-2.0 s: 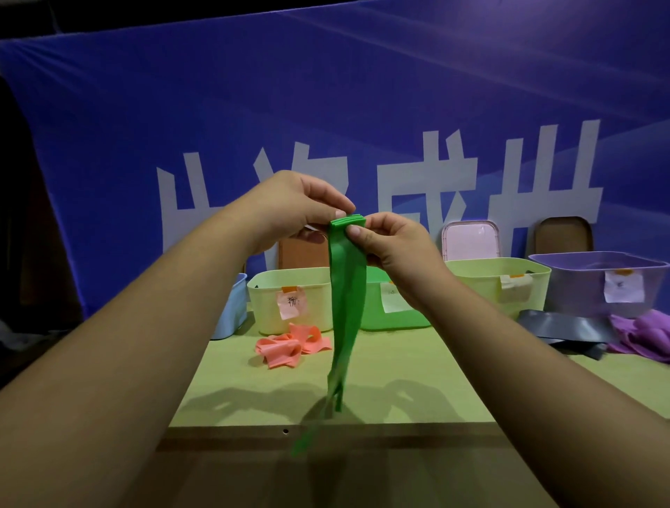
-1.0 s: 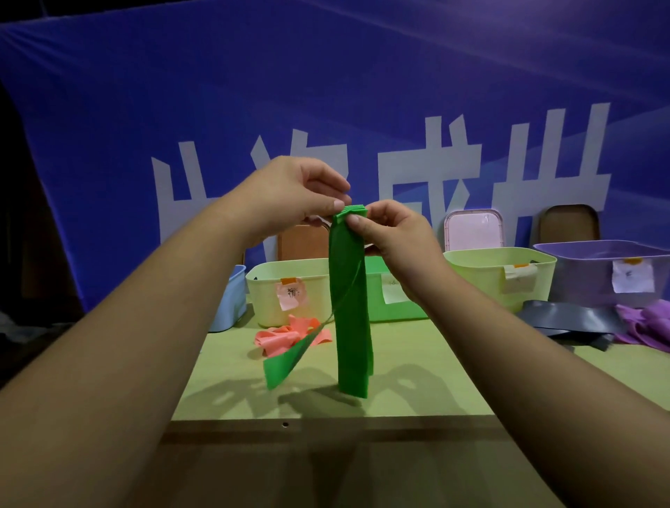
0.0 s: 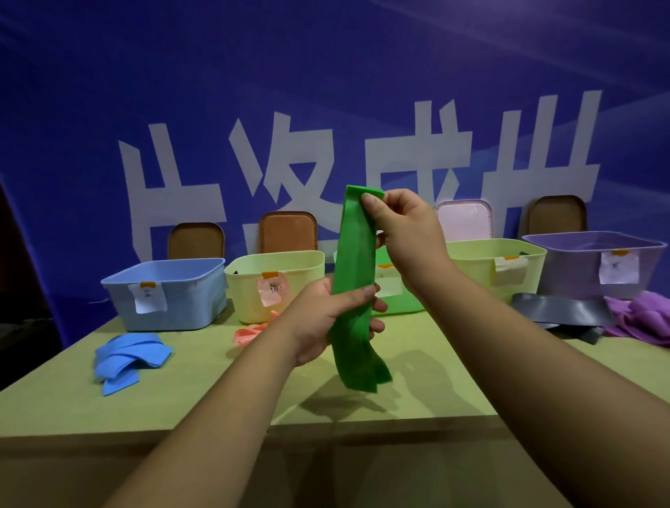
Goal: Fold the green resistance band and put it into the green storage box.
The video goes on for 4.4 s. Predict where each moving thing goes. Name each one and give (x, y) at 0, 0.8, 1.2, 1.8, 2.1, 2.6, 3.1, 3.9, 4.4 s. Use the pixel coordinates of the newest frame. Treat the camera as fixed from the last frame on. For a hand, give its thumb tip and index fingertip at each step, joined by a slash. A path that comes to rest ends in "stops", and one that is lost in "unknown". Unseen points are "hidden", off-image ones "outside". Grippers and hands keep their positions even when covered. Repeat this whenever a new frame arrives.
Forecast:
green resistance band: (354, 285) (373, 343) (375, 344) (373, 347) (375, 346) (375, 345) (375, 346) (373, 345) (370, 350)
left hand: (373, 292)/(372, 291) (362, 360)/(351, 350) (355, 375)/(355, 363) (360, 381)/(354, 384) (371, 391)/(353, 387) (365, 420)/(363, 407) (373, 435)/(372, 416) (372, 329)/(376, 323) (365, 282)/(362, 277)
right hand: (368, 195)/(370, 206) (385, 264)/(389, 274) (387, 267)/(392, 276) (386, 270)/(389, 276) (384, 271)/(388, 278) (385, 270)/(389, 276) (387, 271)/(391, 277) (379, 274)/(383, 279) (377, 281)/(379, 282)

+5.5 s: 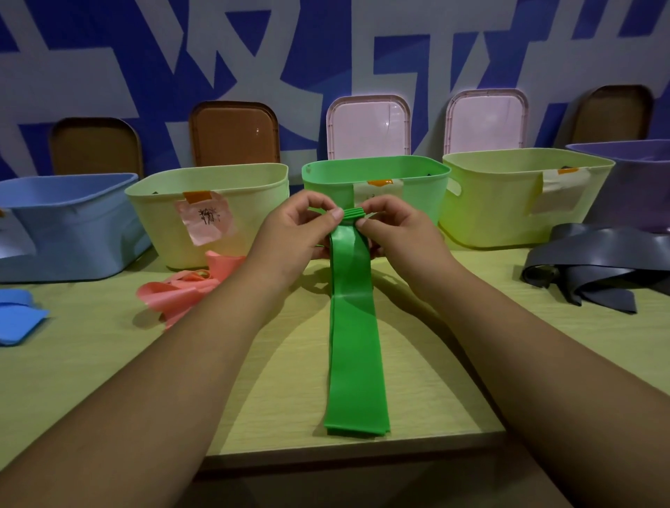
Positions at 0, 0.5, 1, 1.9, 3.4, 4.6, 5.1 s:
left hand: (337, 214)/(339, 214) (342, 223)/(342, 216) (340, 217)/(341, 222) (342, 226)/(338, 218) (344, 220)/(346, 215) (339, 232)/(339, 216) (343, 235)/(339, 226)
right hand: (361, 224)/(356, 217) (360, 209)/(355, 220) (357, 218)/(356, 219) (355, 222)/(352, 221) (359, 221)/(358, 212) (353, 224)/(351, 218) (354, 234)/(355, 222)

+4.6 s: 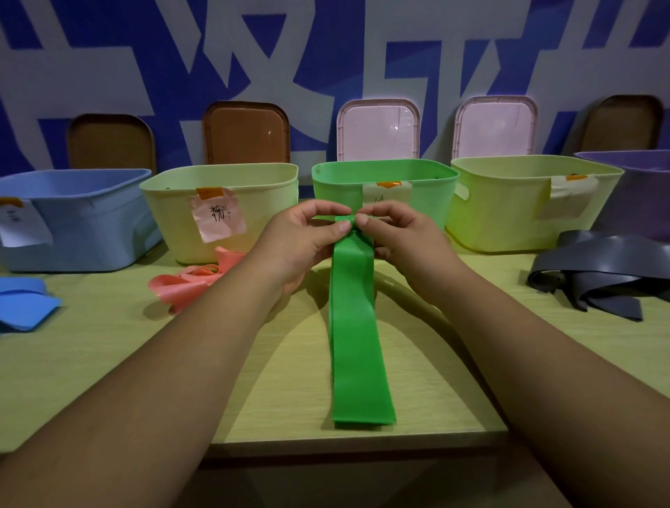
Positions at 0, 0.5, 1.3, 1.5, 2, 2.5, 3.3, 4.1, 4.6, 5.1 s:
green resistance band: (355, 317) (353, 316) (357, 309) (353, 302) (357, 296) (353, 291) (354, 288) (353, 283) (355, 278) (352, 274)
left hand: (347, 231)/(348, 216) (352, 235)/(347, 225) (346, 231)/(345, 217) (345, 232)/(343, 213) (348, 233)/(346, 222) (344, 235)/(342, 216) (345, 237)/(343, 218) (350, 236)/(346, 223) (347, 243)/(345, 225) (346, 246)/(345, 225)
right hand: (361, 224)/(359, 218) (362, 234)/(364, 222) (362, 224)/(360, 217) (363, 221)/(358, 220) (363, 230)/(362, 217) (363, 221)/(358, 211) (365, 236)/(361, 218) (365, 244)/(360, 221) (364, 230)/(359, 223) (363, 240)/(359, 221)

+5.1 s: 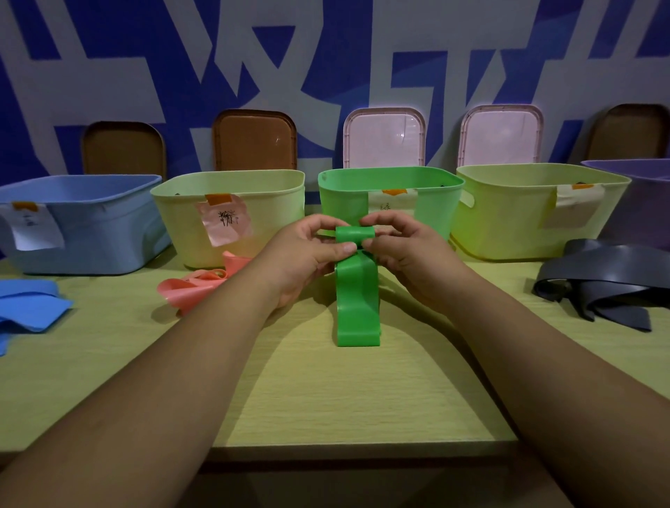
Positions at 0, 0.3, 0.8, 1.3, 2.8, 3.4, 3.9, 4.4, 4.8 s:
green resistance band: (357, 281) (357, 277) (355, 275) (353, 271) (365, 243) (360, 248) (359, 251) (359, 249) (360, 243)
left hand: (351, 252)/(350, 232) (350, 254)/(350, 229) (351, 243)/(352, 233) (350, 250)/(350, 226) (359, 244)/(344, 232) (355, 237)/(350, 219) (355, 235)/(351, 221) (355, 229)/(353, 217) (350, 239)/(348, 212)
right hand: (369, 247)/(364, 227) (366, 239)/(361, 234) (369, 253)/(365, 229) (369, 235)/(362, 233) (390, 214)/(376, 215) (385, 210)/(371, 218) (376, 220)/(372, 217) (373, 240)/(374, 217) (374, 222)/(368, 215)

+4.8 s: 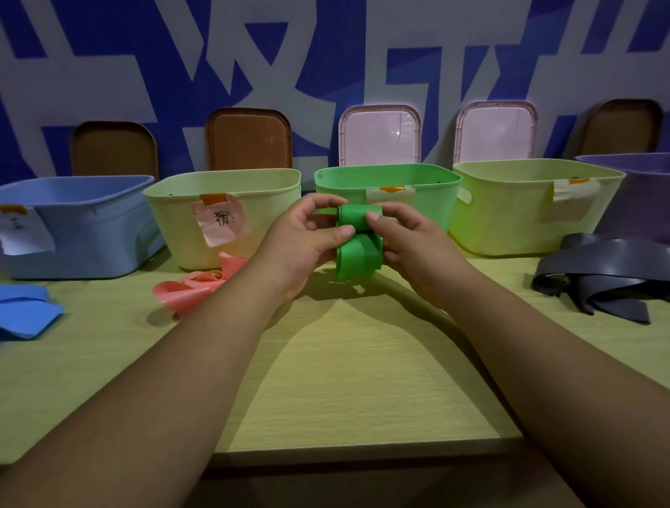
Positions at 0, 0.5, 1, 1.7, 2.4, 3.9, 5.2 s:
green resistance band: (359, 241) (360, 238) (362, 237) (355, 228) (354, 233) (357, 253) (415, 207)
left hand: (349, 237)/(346, 210) (350, 224)/(353, 227) (351, 244)/(353, 221) (350, 238)/(346, 221) (350, 246)/(346, 221) (355, 268)/(351, 263) (413, 208)/(404, 209)
right hand: (372, 220)/(366, 212) (374, 237)/(370, 213) (373, 226)/(368, 221) (361, 252)/(370, 228) (357, 252)/(363, 232) (371, 270)/(379, 263) (457, 174)/(451, 170)

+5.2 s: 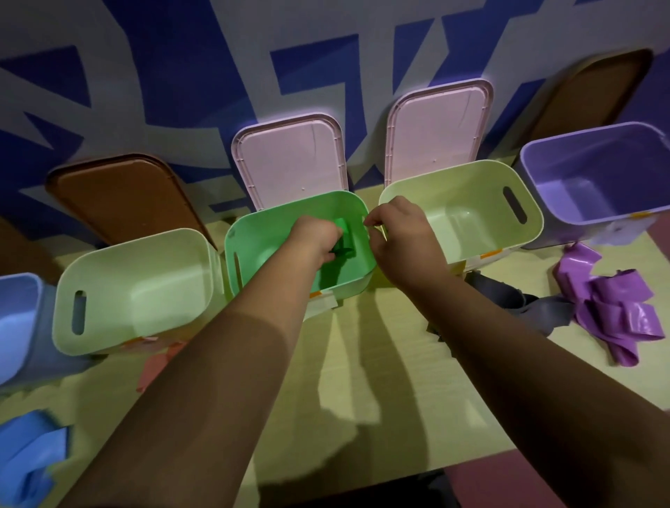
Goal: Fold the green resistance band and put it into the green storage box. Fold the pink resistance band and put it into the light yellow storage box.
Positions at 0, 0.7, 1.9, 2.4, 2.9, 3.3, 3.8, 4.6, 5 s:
green resistance band: (342, 239) (349, 246) (313, 287) hidden hidden hidden hidden hidden hidden
pink resistance band: (157, 367) (157, 367) (157, 367) (186, 373) (184, 376) (184, 374) (186, 380) (209, 355) (200, 361)
left hand: (341, 235)/(333, 234) (351, 241)/(338, 245) (133, 402)/(142, 399) (169, 392)/(169, 376) (165, 413)/(171, 399) (159, 406)/(156, 405) (163, 395)/(158, 384) (175, 378)/(157, 363) (92, 384)/(115, 376)
right hand: (379, 233)/(375, 224) (376, 233)/(371, 226) (179, 404)/(173, 402) (194, 394)/(183, 374) (197, 400)/(195, 381) (202, 383)/(194, 373) (181, 391)/(187, 387) (217, 341)/(208, 344) (189, 382)/(196, 373)

